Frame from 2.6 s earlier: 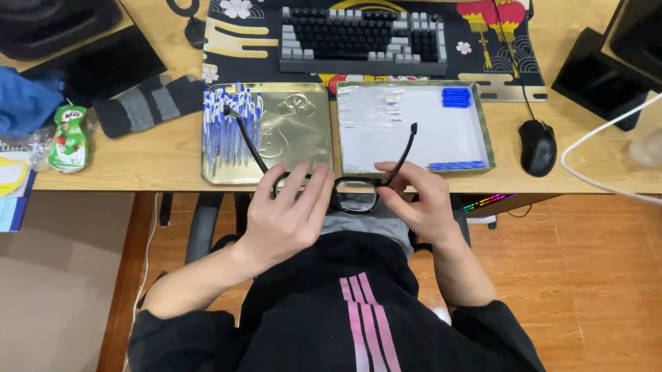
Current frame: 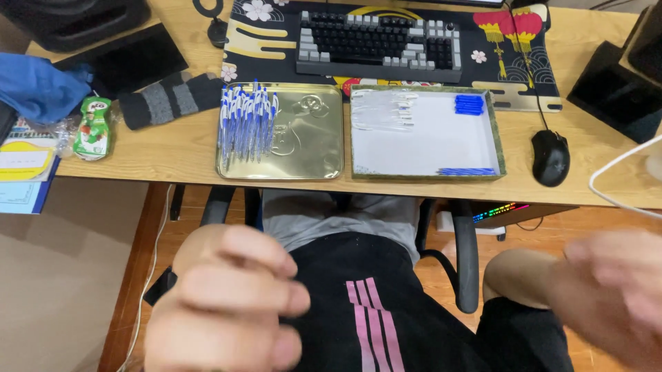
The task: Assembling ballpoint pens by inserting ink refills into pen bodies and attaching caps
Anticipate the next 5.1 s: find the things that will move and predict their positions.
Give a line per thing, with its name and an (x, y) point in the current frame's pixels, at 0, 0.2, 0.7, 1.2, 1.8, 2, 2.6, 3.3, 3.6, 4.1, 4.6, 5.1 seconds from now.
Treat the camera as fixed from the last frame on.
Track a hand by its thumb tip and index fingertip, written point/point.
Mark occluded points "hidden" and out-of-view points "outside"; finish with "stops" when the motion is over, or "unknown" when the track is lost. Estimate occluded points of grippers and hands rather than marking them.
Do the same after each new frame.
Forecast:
clear pen body with white clip: hidden hidden (390, 131) (375, 142) (369, 161) (370, 163) (354, 156) (353, 151) (354, 152) (354, 152) (373, 174) (374, 177)
left hand: (279, 340)/(278, 355) (336, 200)/(341, 196) (358, 174)/(359, 173) (368, 156)/(364, 140) (376, 174)/(377, 167) (375, 178)/(373, 160) (359, 162)/(355, 156) (355, 158)/(352, 153) (354, 160)/(355, 157) (360, 154)/(367, 160) (380, 177)/(381, 178) (378, 180)/(380, 170)
right hand: (661, 360)/(615, 302) (472, 127)/(463, 134) (405, 138)/(404, 132) (395, 154)/(389, 146) (470, 130)/(473, 129) (471, 122)/(475, 123) (385, 163)/(383, 161) (360, 162)/(358, 150) (362, 163)/(365, 151) (364, 163)/(365, 147) (385, 173)/(383, 171) (398, 169)/(398, 164)

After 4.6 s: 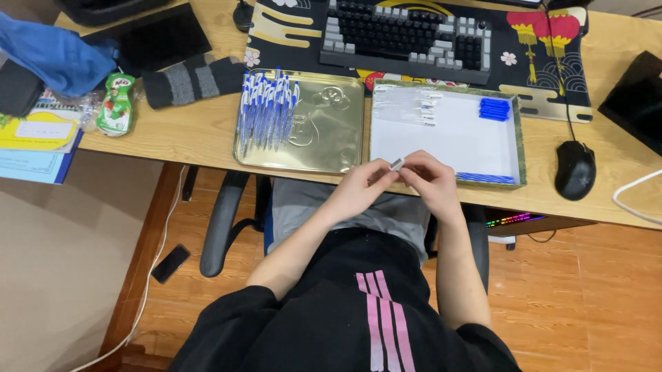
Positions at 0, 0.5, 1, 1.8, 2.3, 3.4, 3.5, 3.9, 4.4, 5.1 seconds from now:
blue ink refill: hidden hidden hidden (484, 178) (488, 179) (427, 172) (427, 172) (428, 162) (439, 164) (399, 172)
right hand: (401, 169)/(399, 167) (415, 167)/(415, 162) (405, 170)/(404, 166) (488, 180)/(487, 179) (486, 180)/(486, 177) (428, 172)/(422, 169) (429, 172)/(423, 168) (424, 164)/(414, 161) (443, 166)/(432, 159) (407, 180)/(402, 160)

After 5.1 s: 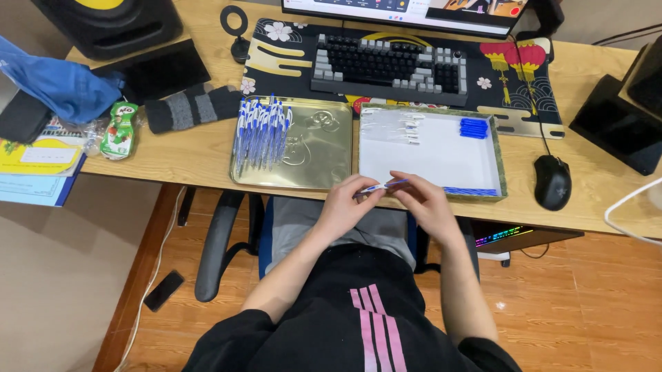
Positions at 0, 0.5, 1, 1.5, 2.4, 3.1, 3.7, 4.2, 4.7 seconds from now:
clear pen body with white clip: (370, 189) (367, 184) (367, 185) (364, 184) (366, 195) (367, 195) (368, 195) (374, 201) (354, 187)
blue pen cap: hidden hidden hidden (463, 131) (387, 191) (397, 190) (395, 189) (392, 196) (361, 168)
left hand: (381, 191)/(382, 186) (380, 186)/(377, 182) (381, 187)/(379, 182) (373, 185)/(379, 169) (383, 193)/(386, 187) (383, 194)/(384, 187) (383, 196)/(383, 188) (392, 202)/(393, 194) (364, 177)/(372, 162)
right hand: (394, 193)/(389, 175) (472, 139)/(472, 137) (473, 139)/(476, 134) (461, 134)/(465, 127) (386, 194)/(386, 190) (395, 189)/(391, 186) (392, 189)/(387, 184) (397, 196)/(396, 192) (533, 163)/(555, 153)

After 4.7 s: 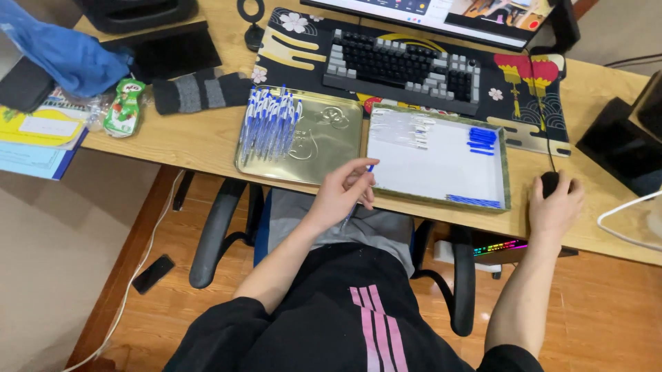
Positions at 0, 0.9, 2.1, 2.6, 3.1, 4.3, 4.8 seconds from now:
clear pen body with white clip: (361, 187) (361, 188) (366, 181) (373, 188) (375, 180) (362, 177) (375, 174)
blue pen cap: (370, 168) (370, 167) (373, 171) (380, 178) (381, 167) (368, 155) (386, 156)
black computer mouse: (551, 193) (522, 175) (536, 186) (537, 186) (539, 186) (532, 183) (517, 177)
left hand: (372, 178)/(381, 164) (369, 178)/(372, 153) (375, 181)/(376, 173) (376, 180)/(390, 184) (372, 179)/(381, 172) (367, 174)/(378, 177) (374, 181)/(381, 169)
right hand: (538, 180)/(560, 172) (514, 174)/(522, 160) (529, 181)/(544, 169) (531, 180)/(544, 169) (531, 182)/(548, 170) (523, 180)/(538, 166) (509, 176)/(519, 159)

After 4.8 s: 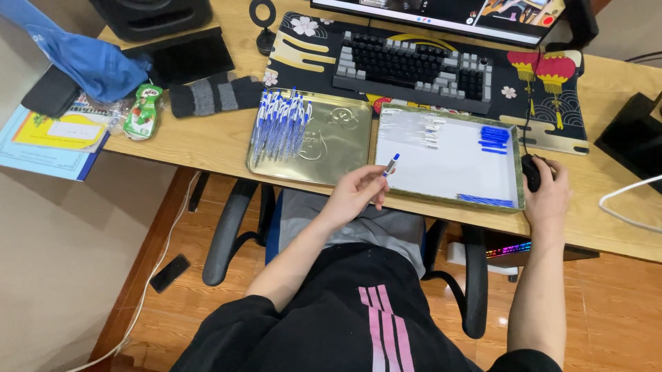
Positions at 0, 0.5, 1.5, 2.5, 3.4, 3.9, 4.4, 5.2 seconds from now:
clear pen body with white clip: (385, 175) (387, 176) (371, 176) (277, 115) hidden hidden hidden hidden
blue pen cap: (396, 157) (401, 161) (368, 146) hidden hidden hidden hidden hidden
left hand: (384, 182)/(391, 170) (386, 183)/(386, 181) (374, 172)/(370, 138) (286, 108)/(281, 102) (306, 113)/(279, 91) (309, 113)/(284, 93) (291, 93)/(283, 78) (298, 87)/(296, 88)
right hand: (524, 176)/(535, 159) (524, 177)/(535, 158) (537, 176)/(552, 164) (537, 177)/(553, 166) (532, 171)/(543, 157) (528, 170)/(541, 155) (537, 175)/(552, 163) (528, 170)/(541, 155)

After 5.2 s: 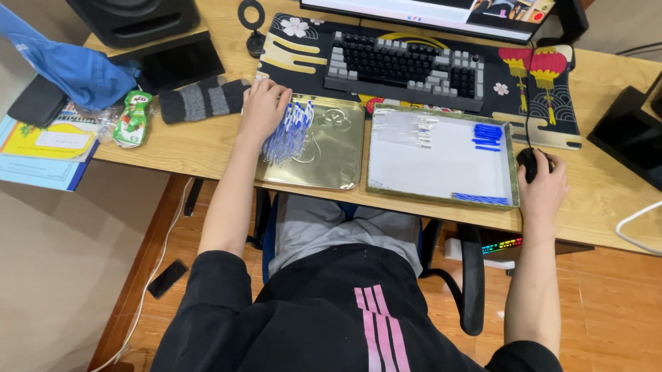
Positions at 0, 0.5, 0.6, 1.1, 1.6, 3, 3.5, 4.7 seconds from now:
black computer mouse: (531, 169) (538, 173) (536, 172) (542, 174) (552, 181) stops
clear pen body with white clip: hidden hidden hidden hidden hidden (398, 163) (369, 165) (372, 167)
left hand: (289, 91)/(287, 91) (333, 128)/(335, 128) (340, 136)/(343, 134) (356, 168)/(359, 165) (362, 175)/(363, 173) (388, 172)/(400, 158) (367, 170)/(368, 165) (369, 172)/(369, 168)
right hand: (523, 167)/(536, 152) (529, 169)/(543, 156) (528, 168)/(542, 154) (535, 168)/(547, 156) (515, 154)/(517, 147) (413, 171)/(408, 162) (372, 185)/(378, 176) (379, 181)/(382, 179)

